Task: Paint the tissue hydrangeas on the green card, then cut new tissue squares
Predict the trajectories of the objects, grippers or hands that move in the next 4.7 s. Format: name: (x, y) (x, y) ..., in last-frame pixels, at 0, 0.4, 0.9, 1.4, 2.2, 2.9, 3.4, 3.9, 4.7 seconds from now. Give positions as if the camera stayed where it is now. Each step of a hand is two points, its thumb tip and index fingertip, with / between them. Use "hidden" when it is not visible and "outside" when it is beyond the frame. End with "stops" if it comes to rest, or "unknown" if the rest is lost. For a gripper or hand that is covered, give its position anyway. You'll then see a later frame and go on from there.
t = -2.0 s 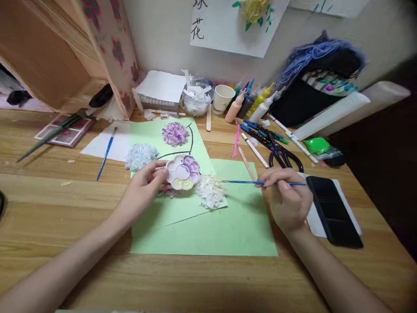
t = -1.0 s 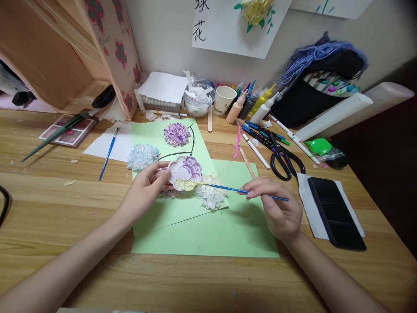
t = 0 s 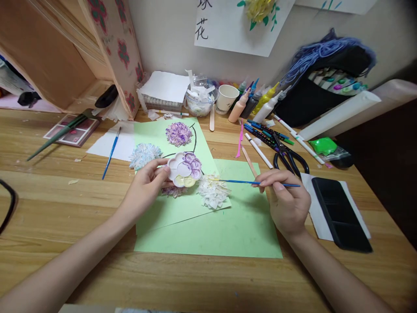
blue paintbrush with yellow-stained tip: (255, 183) (253, 181) (253, 179) (258, 178) (257, 178) (261, 179) (239, 188) (261, 178) (255, 181)
right hand: (272, 182)/(264, 187) (270, 177)/(263, 183) (271, 175)/(265, 181) (275, 174)/(269, 182) (274, 176)/(268, 182) (278, 176)/(272, 182) (262, 191)/(248, 194) (280, 174)/(273, 180) (273, 176)/(267, 183)

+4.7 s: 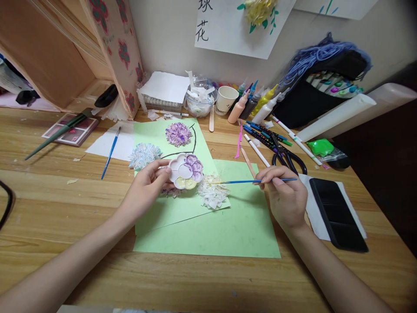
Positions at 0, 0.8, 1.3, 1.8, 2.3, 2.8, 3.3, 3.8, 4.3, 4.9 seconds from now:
white flower-shaped paint palette: (185, 172) (186, 171) (185, 171) (185, 172) (185, 173) (184, 171) (180, 168) (178, 166) stops
blue paintbrush with yellow-stained tip: (254, 181) (259, 180) (258, 181) (262, 175) (264, 172) (231, 195) (251, 159) (244, 172) (249, 175) (250, 177)
left hand: (175, 168)/(176, 163) (175, 168)/(176, 163) (175, 168)/(176, 164) (176, 168)/(176, 165) (176, 170)/(176, 165) (171, 168)/(174, 161) (170, 165)/(171, 159) (167, 162)/(168, 157) stops
right hand: (272, 176)/(266, 183) (275, 176)/(269, 183) (276, 176)/(269, 184) (282, 173)/(277, 177) (292, 181)/(274, 182) (254, 199)/(236, 203) (275, 157)/(267, 160) (265, 166)/(257, 173) (269, 172)/(259, 180) (272, 174)/(262, 183)

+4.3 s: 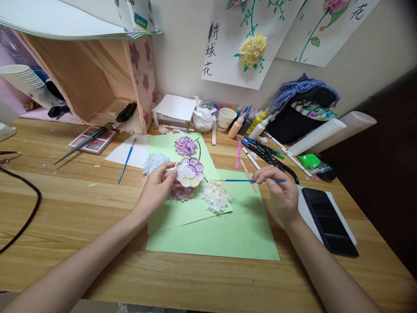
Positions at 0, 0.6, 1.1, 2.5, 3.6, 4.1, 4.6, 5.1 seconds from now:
white flower-shaped paint palette: (190, 172) (189, 171) (189, 172) (181, 164) stops
blue paintbrush with yellow-stained tip: (249, 181) (250, 182) (248, 183) (244, 175) (234, 167) stops
left hand: (181, 168)/(180, 165) (181, 169)/(180, 165) (181, 169)/(180, 165) (173, 163)/(172, 158) stops
right hand: (265, 178)/(257, 185) (267, 179)/(259, 187) (265, 180)/(258, 187) (262, 176)/(260, 178) (246, 160)/(244, 164) (245, 160)/(243, 165) (249, 160)/(248, 163) (249, 160)/(247, 164)

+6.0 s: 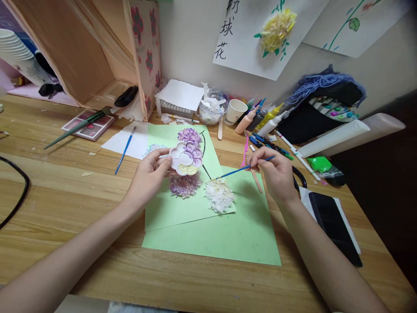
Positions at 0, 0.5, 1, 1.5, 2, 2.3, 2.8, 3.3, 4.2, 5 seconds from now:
blue paintbrush with yellow-stained tip: (241, 169) (245, 167) (248, 167) (240, 173) (258, 167) (250, 177) (249, 185) (245, 198) (253, 205) (269, 183)
right hand: (257, 161)/(254, 167) (258, 161)/(256, 166) (264, 159)/(262, 163) (261, 170)/(253, 178) (283, 159)/(284, 169) (265, 170)/(265, 181) (261, 188)/(260, 198) (256, 205)/(254, 218) (292, 242)/(269, 226) (290, 182)/(284, 193)

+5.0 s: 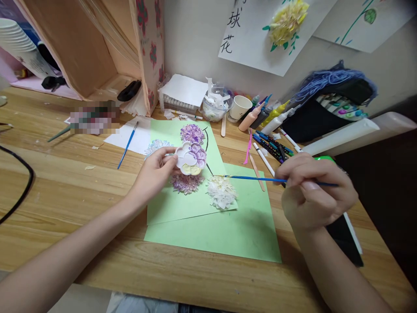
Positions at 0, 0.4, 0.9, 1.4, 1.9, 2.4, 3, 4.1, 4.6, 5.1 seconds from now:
blue paintbrush with yellow-stained tip: (274, 180) (246, 188) (244, 192) (241, 196) (239, 197) (246, 193) (259, 193) (272, 181) (256, 190) (251, 191)
right hand: (296, 179)/(289, 190) (259, 190)/(255, 200) (257, 197)/(253, 209) (253, 201)/(248, 215) (250, 199)/(244, 213) (257, 195)/(254, 207) (272, 194)/(265, 208) (293, 178)/(290, 193) (270, 190)/(270, 206) (265, 193)/(263, 208)

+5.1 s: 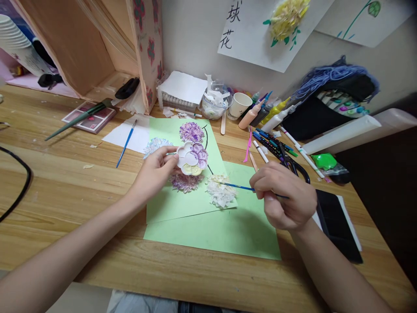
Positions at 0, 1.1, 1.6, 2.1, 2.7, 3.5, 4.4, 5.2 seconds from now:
blue paintbrush with yellow-stained tip: (251, 189) (255, 193) (258, 191) (253, 183) (247, 178) (269, 179) (259, 186) (264, 185)
right hand: (265, 191)/(264, 206) (270, 195)/(268, 212) (269, 190)/(268, 204) (280, 188)/(268, 195) (271, 179)/(262, 190) (292, 167)/(292, 188) (275, 183)/(276, 197) (279, 180)/(280, 196)

